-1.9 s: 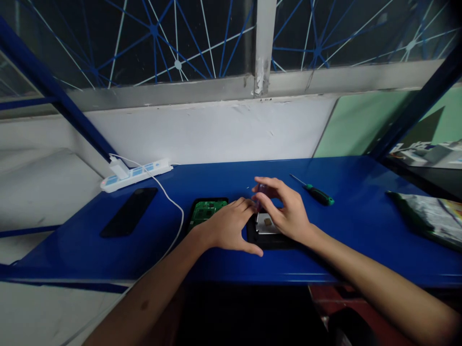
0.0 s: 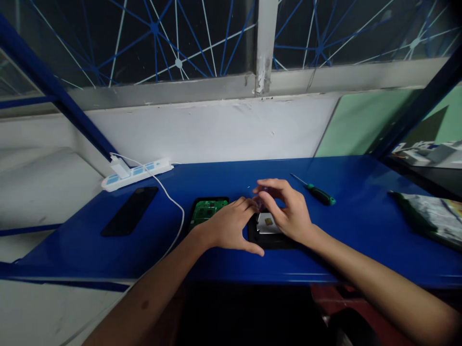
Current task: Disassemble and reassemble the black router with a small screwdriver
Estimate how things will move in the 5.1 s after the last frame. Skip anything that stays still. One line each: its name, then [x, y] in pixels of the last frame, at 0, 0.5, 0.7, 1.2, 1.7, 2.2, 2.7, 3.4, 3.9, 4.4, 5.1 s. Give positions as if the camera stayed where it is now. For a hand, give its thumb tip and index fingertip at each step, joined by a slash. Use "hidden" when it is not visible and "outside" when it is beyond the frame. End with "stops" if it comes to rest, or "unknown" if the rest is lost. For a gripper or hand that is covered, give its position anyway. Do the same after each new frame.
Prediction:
small screwdriver with clear purple and red handle: [261, 200] [260, 199] [261, 201] [262, 200] [261, 201] [261, 203] [261, 203] [263, 199] [262, 199] [270, 192] [275, 178]
left hand: [265, 259]/[268, 209] [265, 259]/[267, 213] [265, 258]/[265, 211] [265, 259]/[264, 212] [265, 260]/[263, 212] [266, 259]/[266, 212] [266, 260]/[264, 212] [266, 260]/[263, 214] [266, 259]/[266, 213] [266, 259]/[261, 215] [260, 228]/[254, 202]
right hand: [263, 197]/[258, 185] [262, 199]/[255, 186] [267, 196]/[255, 189] [268, 191]/[258, 180] [262, 195]/[259, 183] [263, 196]/[260, 188] [262, 196]/[261, 186] [270, 193]/[261, 177] [264, 196]/[258, 180] [273, 181]/[271, 167] [281, 168]/[282, 161]

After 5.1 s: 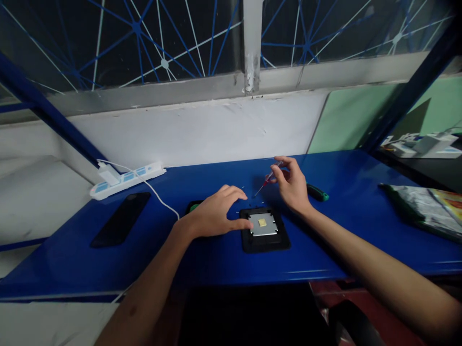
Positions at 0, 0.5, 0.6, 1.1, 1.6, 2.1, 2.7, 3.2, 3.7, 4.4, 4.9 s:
small screwdriver with clear purple and red handle: [269, 178] [271, 176] [272, 177] [282, 183] [277, 184] [268, 185] stops
silver metal plate with yellow pad: [263, 224] [263, 224] [263, 224] [263, 224] [263, 224] [261, 222] [261, 219] [260, 212] [260, 209] stops
left hand: [255, 229]/[248, 203] [268, 218]/[262, 201] [266, 217]/[261, 201] [259, 226]/[256, 204] [262, 258]/[261, 215] [261, 259]/[257, 213] [262, 258]/[257, 211] [262, 229]/[257, 205] [262, 223]/[256, 201] [258, 219]/[253, 196] [257, 219]/[253, 197]
right hand: [274, 167]/[274, 160] [278, 165]/[278, 158] [280, 164]/[280, 156] [273, 177]/[273, 171] [272, 182]/[272, 174] [266, 242]/[261, 216] [268, 236]/[261, 213] [266, 226]/[261, 203] [266, 223]/[261, 197] [268, 218]/[265, 194] [267, 223]/[265, 198]

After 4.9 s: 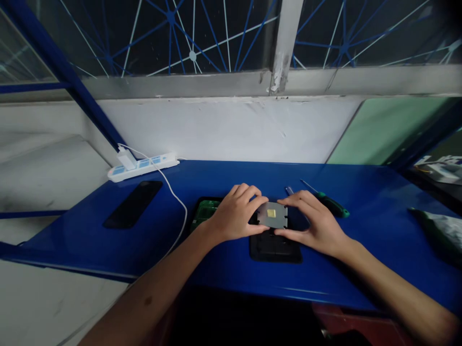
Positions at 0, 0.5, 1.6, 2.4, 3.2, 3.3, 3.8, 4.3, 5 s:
left hand: [267, 225]/[266, 202] [282, 238]/[274, 205] [277, 231]/[273, 199] [267, 220]/[265, 195] [268, 226]/[268, 204] [269, 227]/[270, 206] [281, 238]/[273, 209] [288, 247]/[278, 205] [274, 230]/[268, 200]
right hand: [278, 231]/[280, 204] [276, 245]/[273, 199] [278, 225]/[277, 201] [283, 219]/[281, 195] [279, 230]/[279, 202] [277, 233]/[278, 205] [279, 246]/[276, 203] [271, 236]/[272, 210] [276, 228]/[276, 204]

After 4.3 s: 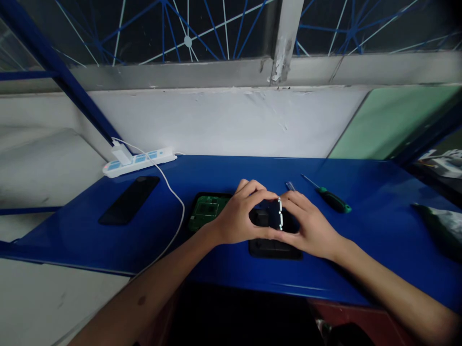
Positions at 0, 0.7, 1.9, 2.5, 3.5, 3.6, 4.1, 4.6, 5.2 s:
small screwdriver with clear purple and red handle: [291, 187] [291, 187] [291, 187] [291, 187] [291, 187] [291, 187] [291, 187] [297, 189] [307, 184]
silver metal plate with yellow pad: [277, 213] [270, 208] [271, 207] [275, 221] [273, 228] stops
left hand: [288, 245]/[278, 201] [274, 227]/[268, 196] [270, 222]/[268, 198] [275, 238]/[271, 212] [276, 248]/[269, 221] [277, 249]/[268, 221] [278, 242]/[267, 221] [255, 195]/[258, 200] [252, 195]/[258, 202]
right hand: [271, 232]/[272, 206] [276, 224]/[276, 200] [280, 223]/[279, 198] [293, 200]/[289, 193] [290, 198]/[287, 197] [290, 198]/[286, 197] [291, 194]/[289, 194] [293, 195]/[293, 191] [304, 183]/[312, 166]

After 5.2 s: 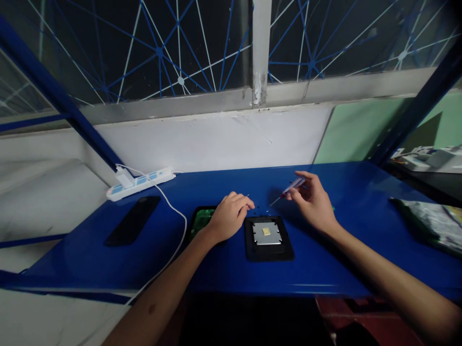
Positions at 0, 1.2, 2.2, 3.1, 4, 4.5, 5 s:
small screwdriver with clear purple and red handle: [288, 190] [283, 192] [286, 199] stops
left hand: [246, 205]/[252, 211] [260, 222]/[259, 217] [270, 247]/[266, 228] [277, 258]/[276, 225] [276, 255]/[276, 229] stops

